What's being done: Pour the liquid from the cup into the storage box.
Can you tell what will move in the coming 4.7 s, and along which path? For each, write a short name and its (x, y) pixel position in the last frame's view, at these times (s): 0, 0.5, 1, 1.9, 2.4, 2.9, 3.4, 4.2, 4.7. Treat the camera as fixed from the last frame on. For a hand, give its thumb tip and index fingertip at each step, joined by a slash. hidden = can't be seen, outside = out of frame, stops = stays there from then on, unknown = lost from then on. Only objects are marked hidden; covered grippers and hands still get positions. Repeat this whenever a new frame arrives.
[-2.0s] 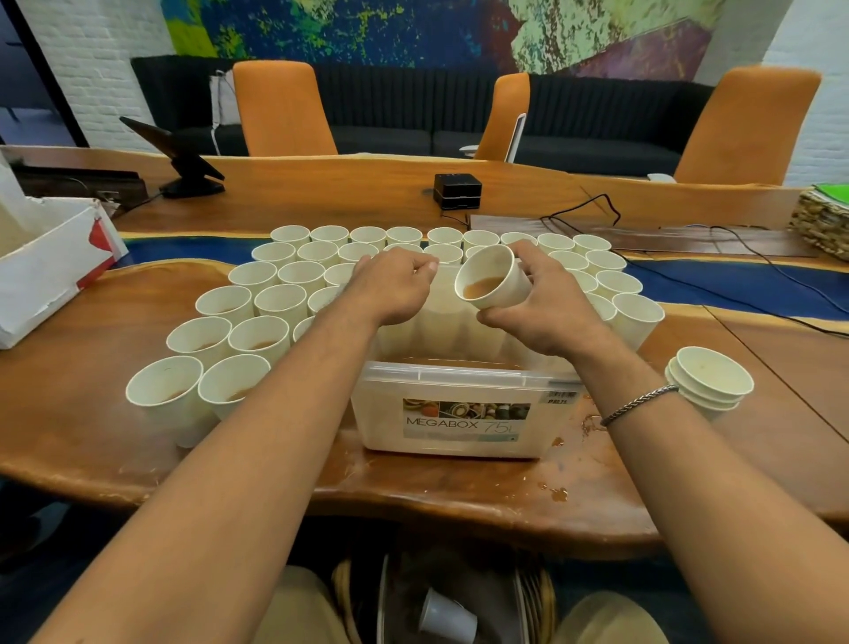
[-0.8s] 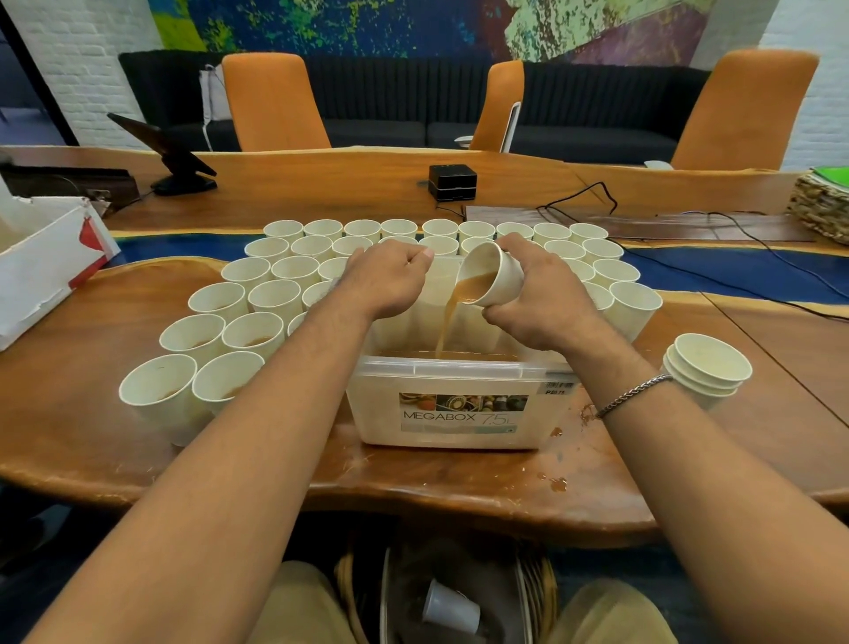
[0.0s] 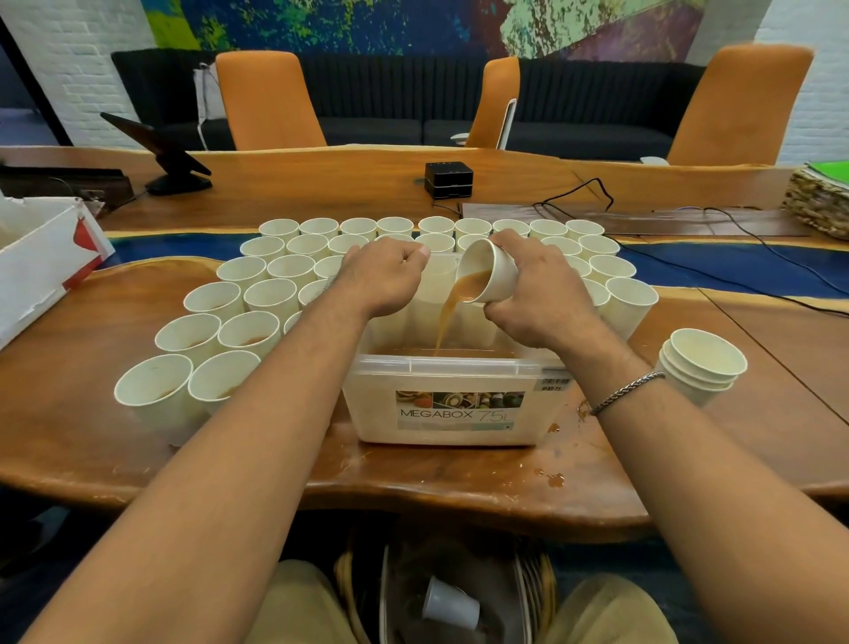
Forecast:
white paper cup: (487, 272) (487, 272) (486, 271) (485, 272) (485, 269) (484, 262) (476, 284) (711, 263) (711, 334)
left hand: (420, 238)/(418, 276) (422, 245)/(425, 267) (419, 245)/(425, 267) (419, 246)/(424, 268) (418, 244)/(426, 267) (417, 247)/(425, 269) (421, 245)/(427, 271) (702, 219)/(687, 201) (720, 279)/(698, 265)
right hand: (487, 304)/(488, 242) (488, 304)/(489, 239) (488, 301)/(487, 238) (492, 301)/(485, 236) (494, 297)/(481, 234) (497, 288)/(480, 224) (483, 312)/(480, 253) (688, 265)/(736, 214) (690, 325)/(743, 271)

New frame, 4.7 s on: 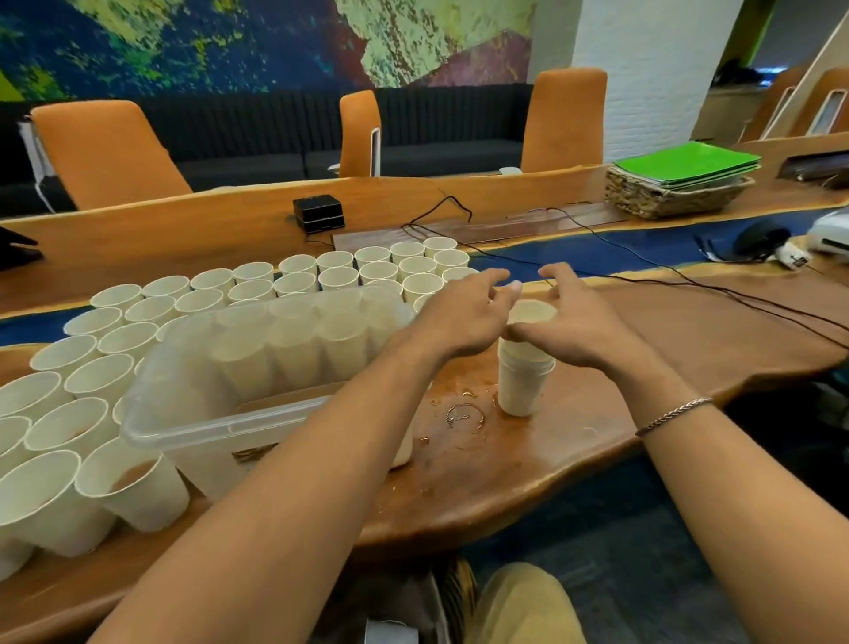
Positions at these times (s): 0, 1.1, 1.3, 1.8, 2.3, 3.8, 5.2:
white paper cup: hidden (479, 311) (496, 306) (466, 235) (307, 243) (308, 301) (309, 306)
left hand: (515, 281)/(505, 270) (454, 280)/(449, 278) (456, 267)/(453, 268) (441, 196)/(441, 221) (270, 199)/(284, 229) (247, 314)/(264, 293) (248, 314)/(265, 292)
right hand: (500, 325)/(537, 270) (501, 287)/(502, 299) (516, 278)/(518, 293) (501, 194)/(497, 214) (282, 238)/(316, 212) (320, 340)/(320, 285) (333, 337)/(317, 281)

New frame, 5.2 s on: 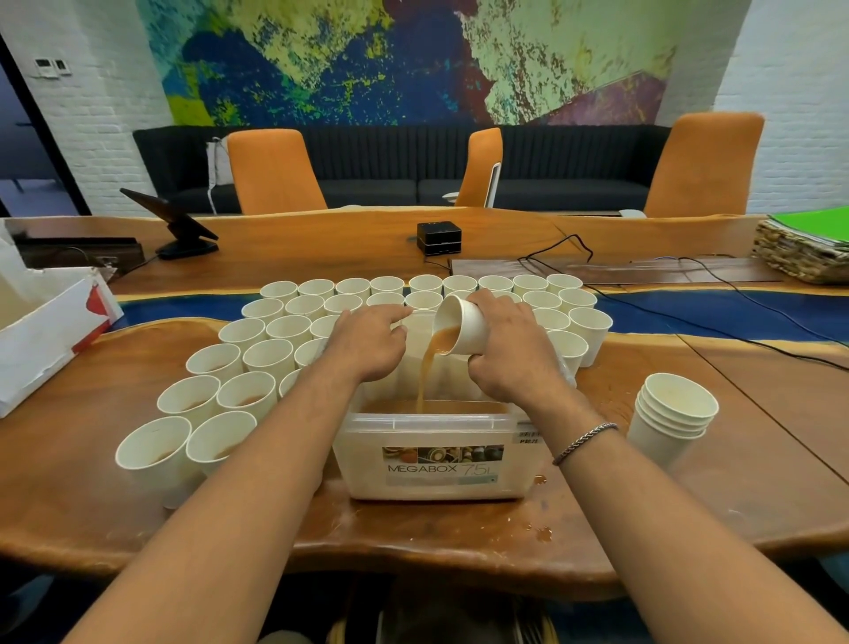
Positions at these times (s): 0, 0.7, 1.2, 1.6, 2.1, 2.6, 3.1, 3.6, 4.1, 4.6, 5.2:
white paper cup: (460, 325) (460, 325) (460, 325) (460, 324) (462, 320) (465, 310) (455, 326) (619, 291) (718, 345) (676, 391) (676, 391)
left hand: (399, 324)/(413, 306) (399, 325)/(412, 306) (398, 324)/(411, 305) (399, 323)/(410, 305) (401, 324)/(411, 305) (400, 325)/(411, 305) (402, 324)/(412, 309) (579, 256)/(581, 253) (686, 301)/(686, 300) (562, 308)/(558, 310) (548, 313)/(547, 310)
right hand: (474, 358)/(468, 304) (474, 356)/(469, 298) (475, 355)/(467, 297) (474, 356)/(466, 294) (478, 346)/(468, 285) (484, 346)/(466, 286) (477, 350)/(464, 295) (572, 321)/(624, 261) (675, 347)/(716, 308) (605, 320)/(612, 323) (590, 342)/(589, 348)

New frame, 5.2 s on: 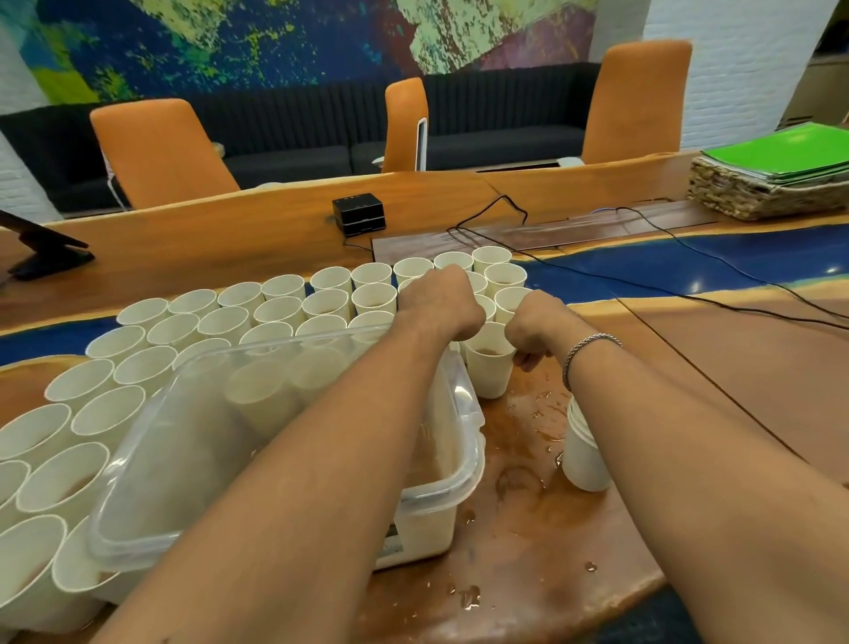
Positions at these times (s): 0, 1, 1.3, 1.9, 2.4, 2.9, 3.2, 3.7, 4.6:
white paper cup: (490, 360) (351, 284) (305, 342) (312, 372) (313, 370) (315, 376) (315, 377) (321, 375) (322, 372)
left hand: (463, 306)/(465, 300) (325, 221)/(329, 219) (270, 265)/(280, 297) (249, 344)/(255, 380) (237, 378)/(263, 330) (240, 367)/(261, 328) (245, 367)/(261, 327) (235, 322)/(247, 387) (242, 320)/(242, 390)
right hand: (516, 333)/(515, 342) (408, 243)/(377, 247) (276, 366)/(301, 304) (309, 397)/(323, 329) (330, 403)/(338, 340) (338, 412)/(340, 346) (343, 410)/(342, 345) (345, 409)/(343, 342) (352, 399)/(343, 333)

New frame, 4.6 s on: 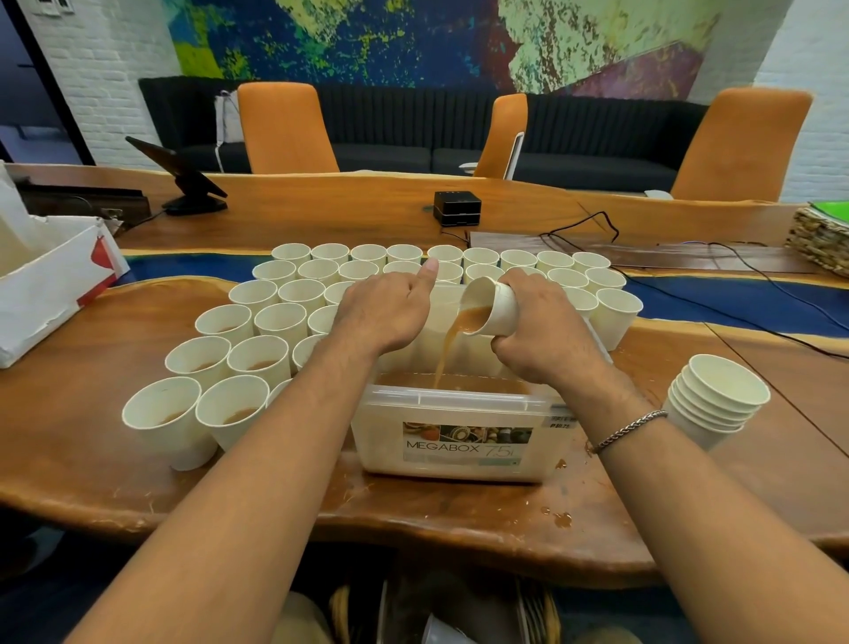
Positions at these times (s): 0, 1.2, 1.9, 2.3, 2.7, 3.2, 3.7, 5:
white paper cup: (488, 307) (489, 307) (488, 306) (488, 301) (485, 305) (592, 270) (781, 309) (727, 379)
left hand: (433, 256)/(417, 311) (432, 257)/(419, 313) (432, 259)/(420, 306) (431, 260)/(419, 304) (431, 261)/(418, 310) (559, 216)/(572, 243) (775, 256)/(750, 248) (628, 276)/(620, 278)
right hand: (494, 339)/(496, 285) (505, 334)/(497, 282) (507, 332)/(498, 277) (509, 327)/(495, 267) (505, 331)/(493, 272) (558, 295)/(610, 235) (739, 312)/(793, 265) (663, 276)/(674, 287)

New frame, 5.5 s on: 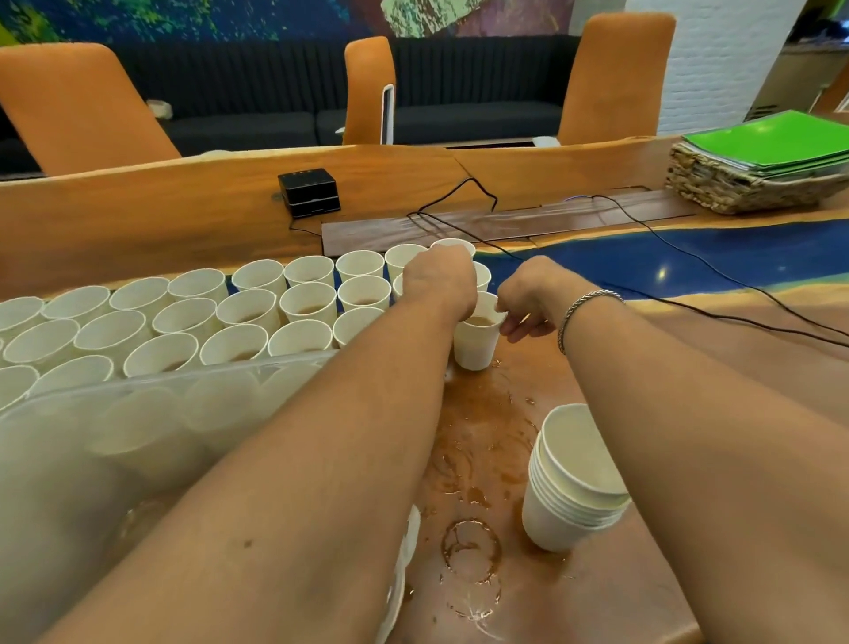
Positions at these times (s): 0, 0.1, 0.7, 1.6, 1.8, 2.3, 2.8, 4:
white paper cup: (478, 332) (479, 331) (518, 281) (202, 380) (214, 410) (200, 411) (213, 410) (225, 409)
left hand: (452, 289)/(455, 270) (457, 287)/(459, 267) (482, 228)/(482, 237) (28, 314)/(91, 342) (98, 389)/(139, 362) (114, 387)/(155, 372) (93, 366)/(49, 456) (90, 357)/(137, 413)
right hand: (501, 298)/(506, 312) (506, 303)/(506, 316) (564, 230)/(554, 251) (140, 437)/(191, 336) (171, 470)/(195, 359) (171, 474)/(183, 376) (201, 485)/(208, 393) (226, 474)/(211, 371)

